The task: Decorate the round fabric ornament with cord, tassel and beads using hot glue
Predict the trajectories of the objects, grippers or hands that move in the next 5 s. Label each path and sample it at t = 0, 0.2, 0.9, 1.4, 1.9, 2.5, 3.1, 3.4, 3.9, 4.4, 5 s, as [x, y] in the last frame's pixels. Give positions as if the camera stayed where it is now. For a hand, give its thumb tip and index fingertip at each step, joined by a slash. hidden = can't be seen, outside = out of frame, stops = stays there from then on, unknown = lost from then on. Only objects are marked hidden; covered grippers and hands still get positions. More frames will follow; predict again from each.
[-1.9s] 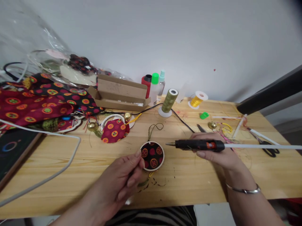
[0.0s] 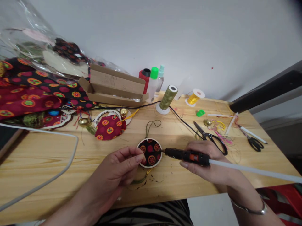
black hot glue gun: [187, 156] [187, 157] [188, 155] [187, 156] [186, 157] [189, 157] [207, 134] [210, 133] [209, 133] [207, 134] [206, 130]
left hand: [145, 155]/[143, 158] [146, 155]/[143, 158] [146, 155]/[142, 158] [148, 159]/[144, 162] [151, 156]/[150, 157] [155, 153]/[160, 157] [157, 149]/[159, 151] [159, 147]/[161, 150] [157, 148]/[162, 150] [160, 148]/[163, 151] [157, 148]/[162, 150]
right hand: [182, 162]/[192, 165] [182, 162]/[192, 165] [182, 161]/[192, 164] [181, 161]/[193, 165] [180, 162]/[192, 165] [183, 161]/[194, 165] [206, 135]/[196, 139] [212, 134]/[199, 141] [212, 135]/[199, 141] [209, 136]/[196, 142] [206, 132]/[193, 138]

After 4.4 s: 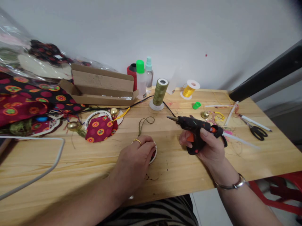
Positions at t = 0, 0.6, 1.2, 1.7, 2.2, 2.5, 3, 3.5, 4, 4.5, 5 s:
black hot glue gun: [199, 127] [196, 124] [188, 122] [186, 124] [185, 124] [185, 124] [185, 125] [184, 130] [174, 146] [169, 150] [170, 148]
left hand: [152, 146]/[157, 149] [150, 147]/[156, 147] [151, 147]/[157, 147] [149, 149]/[156, 149] [149, 149]/[156, 149] [150, 149]/[156, 149] [122, 141]/[125, 135] [117, 155]/[119, 151] [120, 160]/[122, 153] [117, 158]/[124, 153] [112, 151]/[112, 167]
right hand: [201, 130]/[189, 137] [195, 126]/[184, 133] [188, 123]/[178, 129] [187, 125]/[177, 130] [186, 126]/[177, 129] [186, 126]/[176, 129] [186, 127]/[177, 132] [185, 135]/[174, 138] [164, 156]/[166, 156] [158, 159]/[167, 161] [161, 155]/[169, 157]

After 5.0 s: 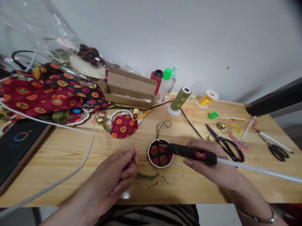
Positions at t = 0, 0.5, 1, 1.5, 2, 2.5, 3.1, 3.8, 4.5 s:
black hot glue gun: [192, 153] [196, 149] [186, 153] [184, 154] [181, 155] [182, 156] [179, 156] stops
left hand: [136, 148]/[137, 163] [142, 158]/[146, 154] [141, 158]/[146, 160] [143, 160]/[151, 157] [140, 157]/[138, 166] [144, 157]/[141, 161] [147, 159]/[142, 166] [147, 160]/[144, 166] [145, 159]/[145, 160]
right hand: [183, 158]/[190, 162] [188, 154]/[196, 159] [178, 159]/[184, 161] [176, 159]/[182, 160] [173, 161]/[181, 162] stops

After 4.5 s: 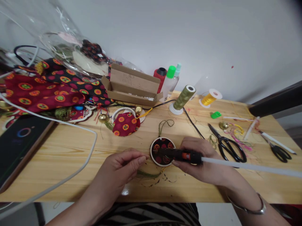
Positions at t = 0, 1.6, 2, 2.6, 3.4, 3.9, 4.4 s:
black hot glue gun: [182, 155] hidden hidden [207, 142] [205, 142] stops
small white pearl bead: hidden [155, 149] [155, 150] [154, 151] hidden hidden [154, 143]
left hand: [148, 158]/[147, 158] [153, 151]/[156, 151] [152, 151]/[157, 152] [146, 156]/[153, 152] [138, 161]/[151, 152] [138, 162]/[150, 152] [141, 158]/[149, 146]

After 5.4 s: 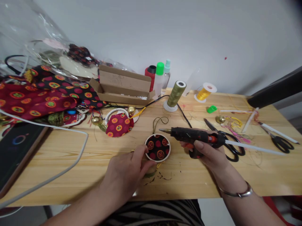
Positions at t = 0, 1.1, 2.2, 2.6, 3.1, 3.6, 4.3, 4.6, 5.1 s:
black hot glue gun: [197, 137] [197, 134] [192, 155] [190, 155] [187, 152] [186, 151] [192, 150] [205, 137] [211, 133]
small white pearl bead: hidden [144, 153] hidden hidden hidden hidden hidden [154, 157] [157, 156]
left hand: [150, 158]/[144, 151] [147, 157]/[149, 144] [143, 158]/[145, 150] [140, 153]/[136, 163] [139, 159]/[136, 157] [139, 159]/[137, 153] [145, 156]/[142, 156] [152, 156]/[154, 157] [159, 154]/[163, 156]
right hand: [193, 143]/[185, 140] [196, 138]/[188, 140] [186, 162]/[192, 163] [183, 161]/[196, 164] [180, 159]/[194, 162] [179, 158]/[196, 160] [185, 159]/[197, 159] [209, 140]/[198, 148] [219, 135]/[206, 148]

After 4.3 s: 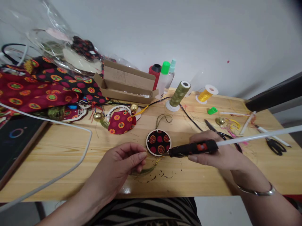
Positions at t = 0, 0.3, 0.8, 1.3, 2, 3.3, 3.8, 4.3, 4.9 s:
black hot glue gun: [194, 149] [209, 137] [215, 134] stops
left hand: [149, 154]/[145, 153] [155, 154]/[157, 155] [161, 152]/[165, 154] [155, 152]/[162, 150] [152, 157]/[162, 153] [144, 148]/[147, 144] [152, 152]/[156, 146] [153, 140]/[157, 150] [157, 150]/[162, 140]
right hand: [189, 157]/[199, 158] [213, 140]/[201, 148] [222, 135]/[209, 147] [223, 134]/[207, 144] [223, 132]/[208, 144] [223, 133]/[205, 144] stops

